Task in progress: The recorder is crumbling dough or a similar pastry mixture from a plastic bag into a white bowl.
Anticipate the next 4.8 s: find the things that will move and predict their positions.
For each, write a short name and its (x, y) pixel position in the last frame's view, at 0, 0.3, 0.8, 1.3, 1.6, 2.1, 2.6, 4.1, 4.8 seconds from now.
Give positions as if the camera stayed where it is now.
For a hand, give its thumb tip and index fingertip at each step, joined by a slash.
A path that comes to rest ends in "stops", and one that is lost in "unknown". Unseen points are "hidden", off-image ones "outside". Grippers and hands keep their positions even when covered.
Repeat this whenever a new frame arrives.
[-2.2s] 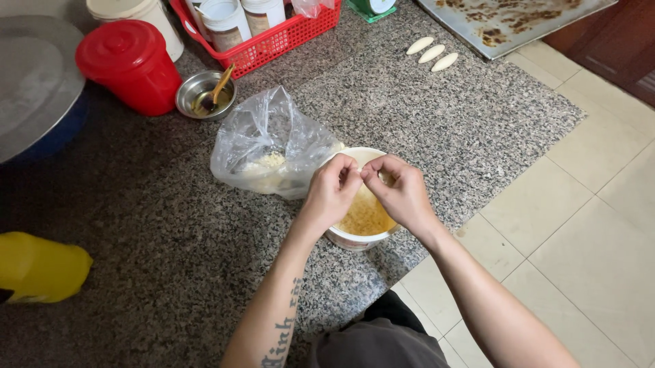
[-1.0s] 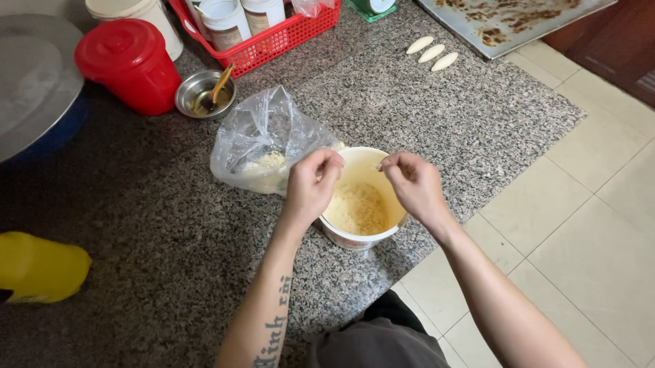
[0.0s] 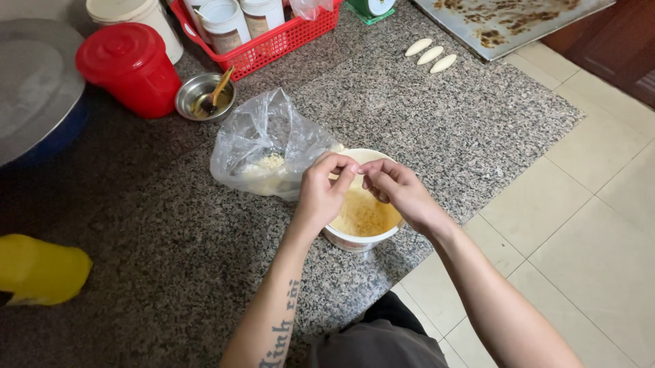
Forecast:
handful of pale crumbly dough: (360, 171) (389, 173) (385, 177) (378, 173) (359, 174) (368, 171) (364, 173) (386, 182) (392, 176)
left hand: (352, 165)/(355, 168) (347, 164)/(350, 166) (354, 175)/(355, 168) (362, 175)/(363, 173) (353, 171)/(361, 168) (357, 174)/(358, 174) (359, 175)/(359, 175) (360, 179)/(359, 180) (349, 179)/(347, 180)
right hand: (374, 175)/(362, 173) (372, 170)/(368, 173) (389, 153)/(372, 153) (371, 173)/(362, 161) (367, 173)/(360, 175) (370, 170)/(366, 177) (370, 172)/(366, 177) (366, 178)/(366, 178) (371, 178)/(375, 171)

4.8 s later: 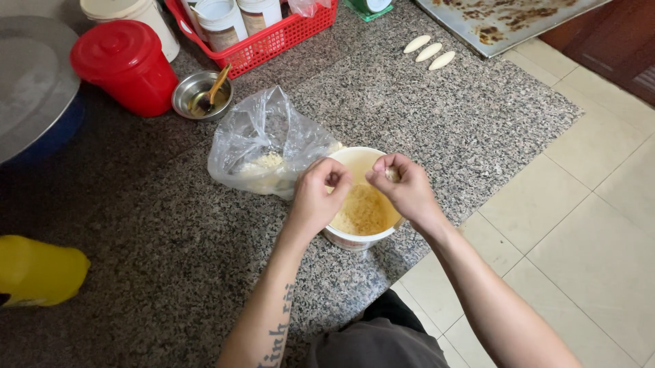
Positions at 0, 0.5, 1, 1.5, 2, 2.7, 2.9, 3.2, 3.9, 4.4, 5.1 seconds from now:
handful of pale crumbly dough: (391, 174) (376, 174) (360, 174) (366, 175) (361, 172) (381, 178) (385, 175) (390, 172) (375, 167) (362, 177) (368, 170)
left hand: (347, 177)/(345, 178) (362, 182)/(363, 178) (352, 170)/(353, 168) (348, 166)/(355, 166) (355, 170)/(358, 169) (355, 176)/(354, 178) (346, 168)/(348, 169) (350, 170)/(349, 175) (348, 167)/(347, 174) (358, 176)/(356, 177) (352, 171)/(353, 176)
right hand: (369, 176)/(373, 168) (373, 169)/(360, 159) (365, 175)/(360, 177) (371, 170)/(367, 173) (363, 173)/(360, 172) (362, 178)/(362, 178) (370, 176)/(364, 172) (376, 169)/(371, 169) (379, 164)/(375, 171) (366, 176)/(364, 179) (372, 167)/(368, 172)

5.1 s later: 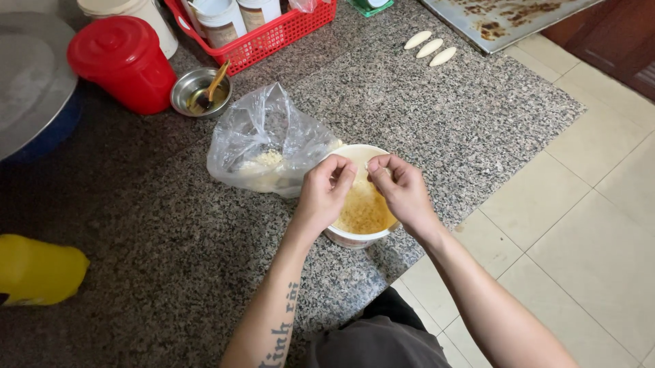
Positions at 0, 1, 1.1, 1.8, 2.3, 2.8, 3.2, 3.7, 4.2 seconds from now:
handful of pale crumbly dough: (367, 168) (364, 172) (362, 171) (362, 172) (362, 174) (360, 173) (359, 173) (355, 174) (367, 170)
left hand: (352, 168)/(353, 174) (360, 172)/(358, 171) (356, 172)/(355, 173) (348, 173)/(347, 171) (352, 167)/(355, 166) (329, 153)/(336, 153) (336, 155)/(342, 155) (349, 170)/(350, 171) (339, 161)/(340, 164)
right hand: (372, 164)/(368, 170) (365, 170)/(364, 177) (365, 168)/(363, 176) (372, 163)/(370, 154) (370, 172)/(362, 152) (383, 165)/(372, 152) (359, 175)/(357, 176) (358, 180)/(356, 178) (371, 177)/(364, 176)

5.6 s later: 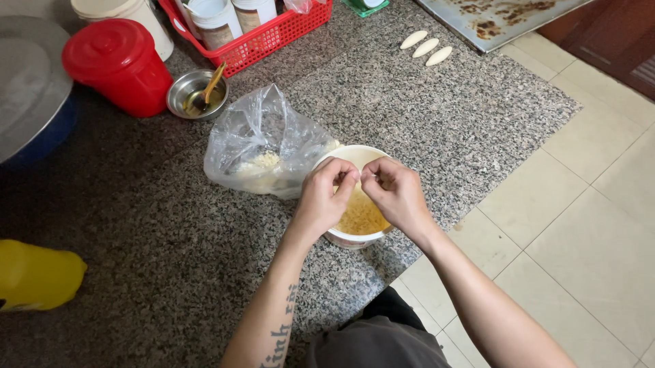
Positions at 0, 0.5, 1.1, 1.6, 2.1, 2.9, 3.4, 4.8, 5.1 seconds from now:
handful of pale crumbly dough: (360, 173) (361, 172) (373, 167) (370, 175) (389, 147) (389, 132) (389, 123) (379, 124) (377, 129)
left hand: (353, 175)/(354, 177) (354, 174)/(354, 174) (339, 167)/(341, 170) (350, 176)/(356, 171) (361, 140)/(369, 129) (384, 135)/(389, 133) (381, 128)/(378, 128) (373, 128)/(373, 128) (375, 131)/(374, 133)
right hand: (364, 177)/(363, 179) (365, 175)/(365, 176) (377, 171)/(377, 172) (371, 179)/(367, 161) (391, 151)/(388, 130) (386, 135)/(386, 135) (394, 122)/(387, 128) (385, 127)/(380, 130) (379, 134)/(378, 133)

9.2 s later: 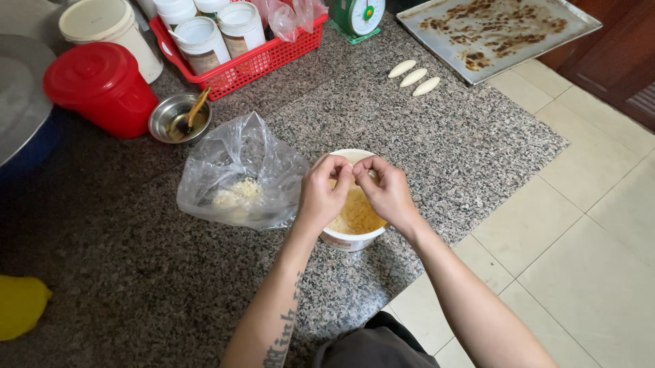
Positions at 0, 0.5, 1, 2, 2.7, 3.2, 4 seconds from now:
right hand: (356, 171)/(355, 173) (364, 167)/(361, 169) (357, 169)/(355, 173) (362, 163)/(359, 167) (376, 145)/(358, 137) (365, 158)/(356, 156) (358, 166)/(355, 167)

